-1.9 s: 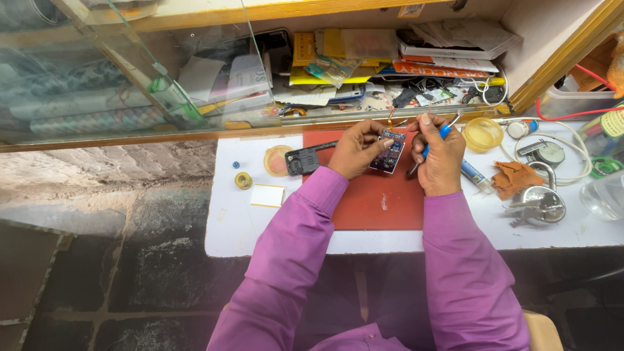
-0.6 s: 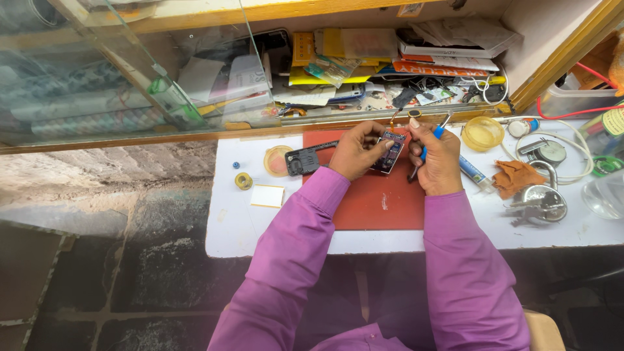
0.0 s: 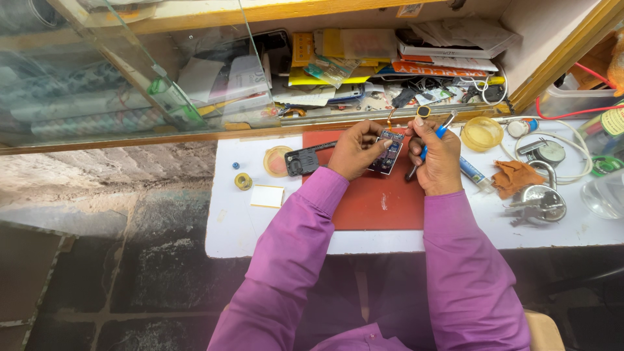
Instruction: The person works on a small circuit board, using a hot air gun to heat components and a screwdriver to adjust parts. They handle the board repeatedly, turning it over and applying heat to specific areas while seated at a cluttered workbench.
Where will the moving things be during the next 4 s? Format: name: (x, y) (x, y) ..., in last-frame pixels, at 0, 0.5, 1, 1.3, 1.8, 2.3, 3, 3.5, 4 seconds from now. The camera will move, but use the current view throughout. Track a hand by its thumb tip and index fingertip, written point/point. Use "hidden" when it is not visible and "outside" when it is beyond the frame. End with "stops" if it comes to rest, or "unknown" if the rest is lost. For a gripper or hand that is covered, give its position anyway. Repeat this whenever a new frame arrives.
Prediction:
small phone circuit board: (387, 152) (386, 153) (386, 152) (386, 153) (386, 154) (387, 154) (396, 179) (404, 197) (386, 203)
blue-handled screwdriver: (433, 142) (433, 143) (432, 144) (432, 144) (431, 145) (428, 149) (439, 177) (439, 169) (411, 175)
left hand: (390, 144)/(386, 135) (390, 144)/(386, 135) (390, 144)/(386, 136) (390, 145)/(385, 136) (390, 145)/(386, 136) (390, 145)/(385, 137) (371, 171)/(371, 168) (364, 185)/(371, 178) (349, 202)/(345, 199)
right hand: (420, 121)/(416, 126) (421, 120)/(417, 126) (421, 120)/(415, 125) (421, 122)/(415, 125) (421, 121)/(417, 126) (424, 121)/(412, 129) (407, 184)/(407, 176) (416, 194)/(410, 185) (391, 199)/(387, 192)

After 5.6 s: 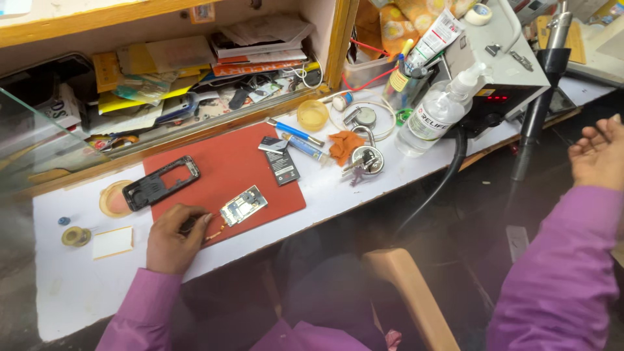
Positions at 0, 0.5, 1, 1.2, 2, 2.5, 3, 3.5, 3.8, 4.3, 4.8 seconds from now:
black corded soldering iron: hidden hidden hidden hidden (264, 220) (271, 217) (265, 207) (262, 205) (262, 204) (264, 204) (270, 199)
left hand: (209, 217)/(205, 215) (202, 228)/(197, 226) (203, 228)/(197, 224) (200, 228)/(194, 227) (204, 233)/(201, 230) (200, 235)/(201, 227) (200, 236)/(201, 227) (200, 237)/(199, 228) (199, 237)/(200, 228) (200, 238)/(201, 229) (197, 232)/(193, 229)

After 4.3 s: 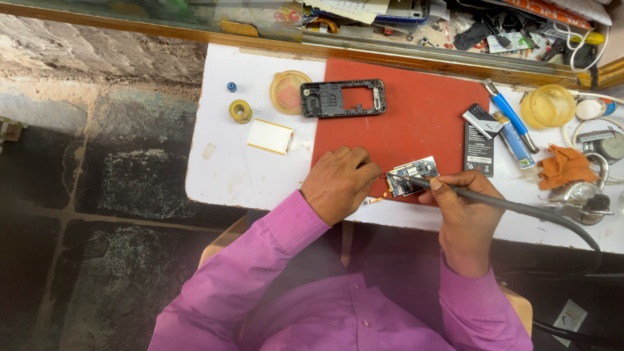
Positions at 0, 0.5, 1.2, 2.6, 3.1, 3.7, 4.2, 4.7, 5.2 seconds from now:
black corded soldering iron: (455, 191) (465, 191) (447, 191) (444, 190) (445, 191) (441, 195) (446, 194) (446, 195) (443, 199)
left hand: (365, 182)/(375, 175) (372, 177)/(371, 172) (378, 171)/(379, 169) (384, 171)/(382, 169) (384, 171)/(383, 169) (389, 174)/(387, 172) stops
right hand: (436, 179)/(444, 180) (447, 178)/(453, 178) (417, 179)/(426, 160) (404, 179)/(421, 161) (404, 179)/(422, 162) (402, 180)/(419, 164) (406, 183)/(425, 165) (406, 185)/(425, 167) (404, 185)/(421, 168)

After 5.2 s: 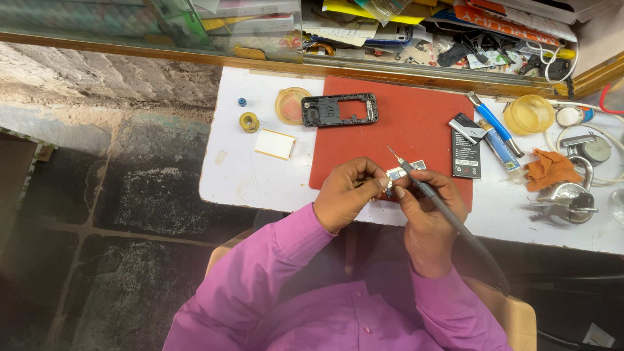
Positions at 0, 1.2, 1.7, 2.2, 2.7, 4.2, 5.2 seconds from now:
black corded soldering iron: (437, 202) (458, 202) (452, 203) (428, 192) (457, 189) (443, 195) (442, 195)
left hand: (383, 181)/(384, 182) (377, 174)/(369, 179) (382, 169)/(375, 172) (383, 174)/(379, 177) (378, 174)/(371, 179) stops
right hand: (401, 191)/(415, 174) (436, 194)/(438, 173) (432, 189)/(431, 179) (397, 180)/(407, 172) (439, 179)/(437, 165) (416, 188)/(418, 183) (414, 187)/(415, 183)

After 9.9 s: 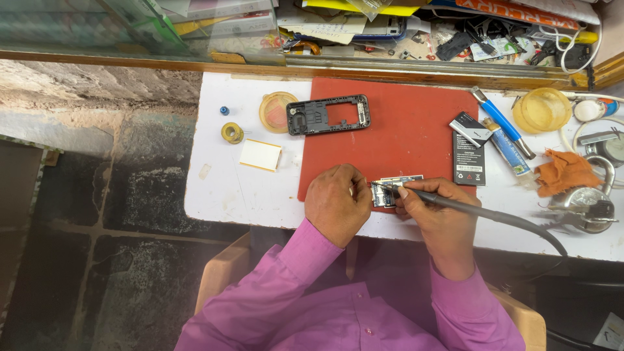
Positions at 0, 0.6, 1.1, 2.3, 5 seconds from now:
small phone circuit board: (397, 191) (397, 191) (397, 191) (398, 193) (408, 197)
black corded soldering iron: (437, 200) (440, 200) (452, 202) (424, 218) hidden
small round wired speaker: (350, 189) (351, 189) (349, 188) (344, 175) (352, 186)
right hand: (405, 191)/(407, 185) (409, 190)/(410, 186) (419, 187)/(421, 184) (385, 209)/(406, 193) unknown

